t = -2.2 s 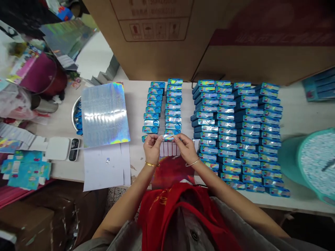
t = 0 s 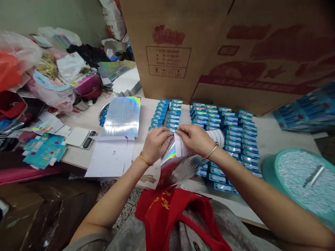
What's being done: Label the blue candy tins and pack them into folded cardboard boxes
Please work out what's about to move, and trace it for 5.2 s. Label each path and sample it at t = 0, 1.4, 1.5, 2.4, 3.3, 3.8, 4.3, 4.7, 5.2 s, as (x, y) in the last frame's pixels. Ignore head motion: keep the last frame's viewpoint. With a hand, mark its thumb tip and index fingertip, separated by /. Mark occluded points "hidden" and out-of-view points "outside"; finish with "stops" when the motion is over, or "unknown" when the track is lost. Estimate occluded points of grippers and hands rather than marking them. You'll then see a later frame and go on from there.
holographic sticker sheet: (181, 160) (228, 145) (228, 145) (228, 145) (225, 146) (224, 147) (223, 147) (227, 146) (227, 146)
holographic label strip: (172, 139) (178, 132) (178, 132) (174, 134) hidden hidden hidden hidden hidden
holographic label strip: hidden hidden hidden hidden (210, 123) (207, 122) (205, 126) (181, 146) (177, 140)
left hand: (172, 137)/(174, 137) (175, 130)/(172, 132) (175, 129)/(171, 132) (171, 133)/(162, 126) (212, 119)/(211, 119) (208, 118)/(208, 120) (206, 124)/(204, 126) (180, 143)/(175, 146) (172, 138)/(171, 139)
right hand: (176, 132)/(178, 138) (182, 131)/(183, 135) (182, 131)/(183, 134) (180, 135)/(179, 134) (216, 118)/(213, 119) (211, 116)/(209, 119) (209, 116)/(208, 117) (186, 143)/(185, 149) (180, 139)/(180, 142)

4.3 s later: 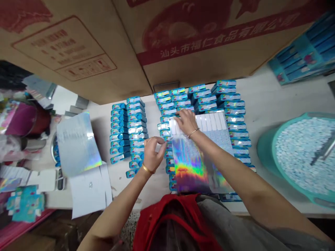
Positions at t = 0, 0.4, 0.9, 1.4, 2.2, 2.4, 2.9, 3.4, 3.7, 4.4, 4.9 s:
holographic sticker sheet: (202, 151) (201, 158) (201, 158) (201, 158) (201, 158) (201, 158) (202, 156) (224, 204) outside outside (191, 202)
holographic label strip: (167, 143) (145, 179) (145, 161) (145, 159) (143, 157) hidden hidden hidden hidden hidden hidden
left hand: (166, 142)/(164, 144) (140, 180)/(136, 183) (139, 161)/(138, 164) (139, 159)/(138, 161) (136, 158)/(128, 155) (135, 156)/(125, 154) (175, 138)/(170, 136) (181, 171)/(172, 165) outside/(212, 247) outside (154, 163)/(149, 158)
right hand: (175, 117)/(175, 116) (147, 179)/(150, 181) (149, 159)/(151, 162) (151, 158)/(150, 157) (148, 172)/(147, 156) (147, 169)/(146, 158) (217, 134)/(224, 132) (251, 162)/(264, 139) outside/(211, 220) outside/(211, 249) (204, 171)/(209, 174)

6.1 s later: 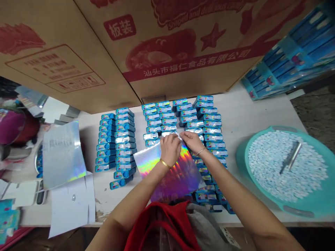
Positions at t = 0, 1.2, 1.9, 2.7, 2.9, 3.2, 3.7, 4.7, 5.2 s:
holographic label strip: (180, 140) (124, 130) (126, 131) hidden hidden hidden hidden hidden hidden
holographic label strip: hidden hidden hidden (178, 139) (178, 137) (180, 154) (130, 185) (129, 179) hidden
right hand: (179, 135)/(179, 139) (131, 130)/(132, 133) (130, 135)/(130, 134) (180, 132)/(181, 138) (179, 131)/(181, 137) (182, 132)/(183, 134) (133, 182)/(138, 186) (135, 179)/(136, 179) (145, 162)/(147, 166)

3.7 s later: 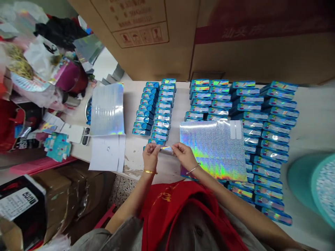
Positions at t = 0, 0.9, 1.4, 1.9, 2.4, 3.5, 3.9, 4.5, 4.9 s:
holographic sticker sheet: (213, 149) (213, 149) (213, 149) (204, 149) (206, 148) (206, 154) stops
row of blue candy tins: (164, 113) (164, 113) (164, 113) (164, 113) (164, 113) (164, 113) (164, 113) (164, 113) (158, 120)
holographic label strip: (166, 149) (158, 145) hidden hidden hidden hidden hidden hidden hidden
holographic label strip: hidden hidden hidden (227, 122) (235, 146) (153, 152) (154, 152) (151, 152) hidden
left hand: (161, 145)/(157, 147) (154, 143)/(143, 135) (174, 127)/(173, 124) (225, 119)/(227, 121) (234, 145)/(232, 145) (148, 152)/(148, 153) (150, 151)/(149, 152) (150, 153)/(137, 142) (153, 155)/(158, 137)
right hand: (171, 146)/(172, 152) (164, 147)/(164, 147) (189, 131)/(188, 137) (240, 118)/(236, 124) (245, 117)/(238, 123) (157, 154)/(158, 148) (160, 153)/(159, 149) (157, 155)/(160, 159) (152, 95)/(157, 83)

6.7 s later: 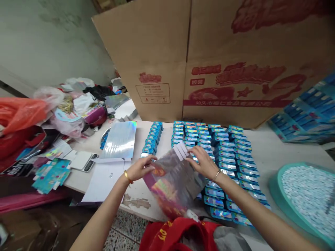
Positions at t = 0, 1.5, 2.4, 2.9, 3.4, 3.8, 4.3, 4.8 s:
holographic sticker sheet: (174, 181) (150, 175) (147, 177) (147, 177) (147, 177) (148, 178) (146, 162) (150, 162)
holographic label strip: hidden (151, 156) (149, 149) (152, 149) (152, 151) (151, 150) hidden hidden
left hand: (156, 167)/(159, 162) (151, 156)/(154, 156) (147, 147)/(145, 149) (149, 150)/(148, 150) (151, 152)/(144, 147) (148, 150)/(145, 147) (149, 148)/(151, 148) (151, 152)/(153, 152)
right hand: (187, 159)/(186, 153) (155, 154)/(155, 158) (153, 149)/(153, 154) (156, 151)/(157, 154) (156, 153)/(156, 154) (153, 160)/(155, 161) (154, 147)/(155, 151) (158, 149)/(159, 152)

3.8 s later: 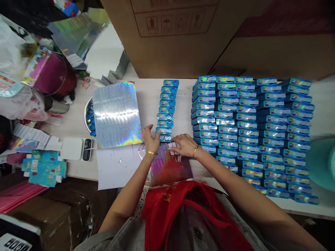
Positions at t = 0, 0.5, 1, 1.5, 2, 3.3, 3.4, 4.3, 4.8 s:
holographic sticker sheet: (167, 165) (165, 151) (167, 147) (165, 148) (165, 148) (168, 148) (167, 150) (171, 145) (171, 145)
holographic label strip: hidden (169, 138) (170, 132) (171, 124) (169, 123) hidden hidden hidden hidden
holographic label strip: hidden hidden hidden hidden hidden (166, 136) (166, 136) (167, 116) (167, 117)
left hand: (161, 132)/(155, 127) (167, 132)/(169, 130) (169, 136)/(171, 135) (167, 121)/(162, 125) (162, 123)/(162, 124) (164, 132)/(166, 130) (165, 133)/(167, 132) (162, 114)/(161, 117) (162, 116)/(157, 115)
right hand: (171, 143)/(172, 143) (173, 129)/(175, 133) (175, 126)/(175, 130) (176, 127)/(175, 129) (175, 124)/(174, 127) (170, 130)/(169, 132) (170, 128)/(170, 131) (173, 114)/(173, 118) (173, 116)/(173, 116)

